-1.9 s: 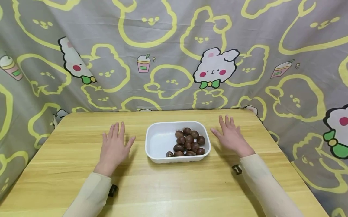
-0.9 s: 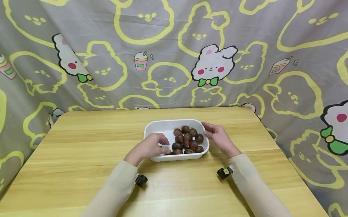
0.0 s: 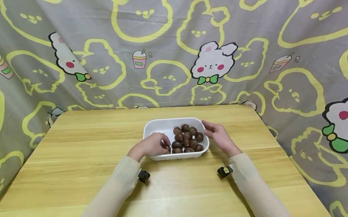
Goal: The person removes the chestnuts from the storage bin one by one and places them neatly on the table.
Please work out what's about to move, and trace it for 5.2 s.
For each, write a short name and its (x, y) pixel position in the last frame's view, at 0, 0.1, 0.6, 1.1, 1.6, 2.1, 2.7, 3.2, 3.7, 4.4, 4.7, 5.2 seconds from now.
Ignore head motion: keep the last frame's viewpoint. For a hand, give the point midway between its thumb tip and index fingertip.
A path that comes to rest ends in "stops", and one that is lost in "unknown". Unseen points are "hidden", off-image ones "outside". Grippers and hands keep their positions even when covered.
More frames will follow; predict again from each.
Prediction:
brown chestnut: (168, 150) (167, 149) (149, 133) (130, 133) (127, 137) stops
left hand: (168, 151) (168, 149) (150, 134) (132, 134) (129, 138) (129, 141) (127, 140) (126, 137) (134, 128) (166, 137) (173, 141) (177, 145)

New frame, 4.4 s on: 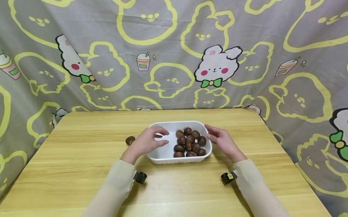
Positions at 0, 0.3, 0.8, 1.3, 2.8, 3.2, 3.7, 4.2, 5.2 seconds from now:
dark brown chestnut: (179, 148) (179, 148) (180, 148) (180, 148) (165, 141) (151, 133) (131, 130) (120, 134) (119, 141)
light brown chestnut: (181, 141) (181, 141) (181, 141) (181, 141) (172, 142) stops
left hand: (169, 140) (176, 144) (179, 148) (179, 149) (165, 141) (151, 135) (130, 131) (119, 134) (117, 141)

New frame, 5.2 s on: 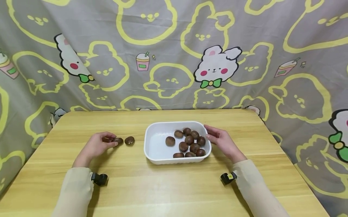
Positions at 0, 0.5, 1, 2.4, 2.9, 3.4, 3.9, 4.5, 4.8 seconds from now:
light brown chestnut: (170, 141) (170, 141) (170, 141) (170, 141) (170, 141) (171, 141) (172, 141) (171, 137) (168, 132)
left hand: (116, 141) (115, 140) (114, 132) (169, 133) (173, 139) (173, 141) (173, 142) (173, 138) (170, 133)

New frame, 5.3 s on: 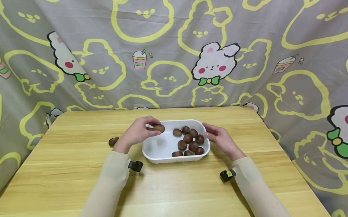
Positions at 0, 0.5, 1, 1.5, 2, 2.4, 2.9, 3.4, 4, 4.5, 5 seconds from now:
light brown chestnut: (159, 128) (146, 126) (130, 127) (113, 130) (101, 137) (98, 143) (98, 146) stops
left hand: (160, 129) (147, 126) (130, 127) (113, 130) (101, 137) (99, 142) (98, 145) (98, 144) (101, 136) (121, 128) (154, 134)

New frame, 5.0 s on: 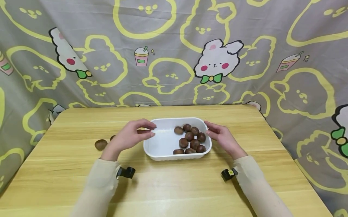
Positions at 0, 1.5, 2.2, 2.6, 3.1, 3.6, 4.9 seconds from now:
brown chestnut: (179, 152) (178, 151) (170, 140) (165, 137) (163, 136) (150, 131) (100, 136)
left hand: (155, 132) (180, 154) (172, 142) (168, 139) (165, 138) (152, 133) (101, 136)

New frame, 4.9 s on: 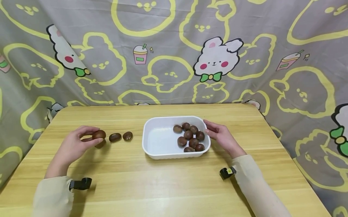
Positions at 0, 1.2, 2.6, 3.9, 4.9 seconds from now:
brown chestnut: (99, 135) (84, 146) stops
left hand: (100, 135) (84, 144) (131, 120) (183, 141) (183, 143)

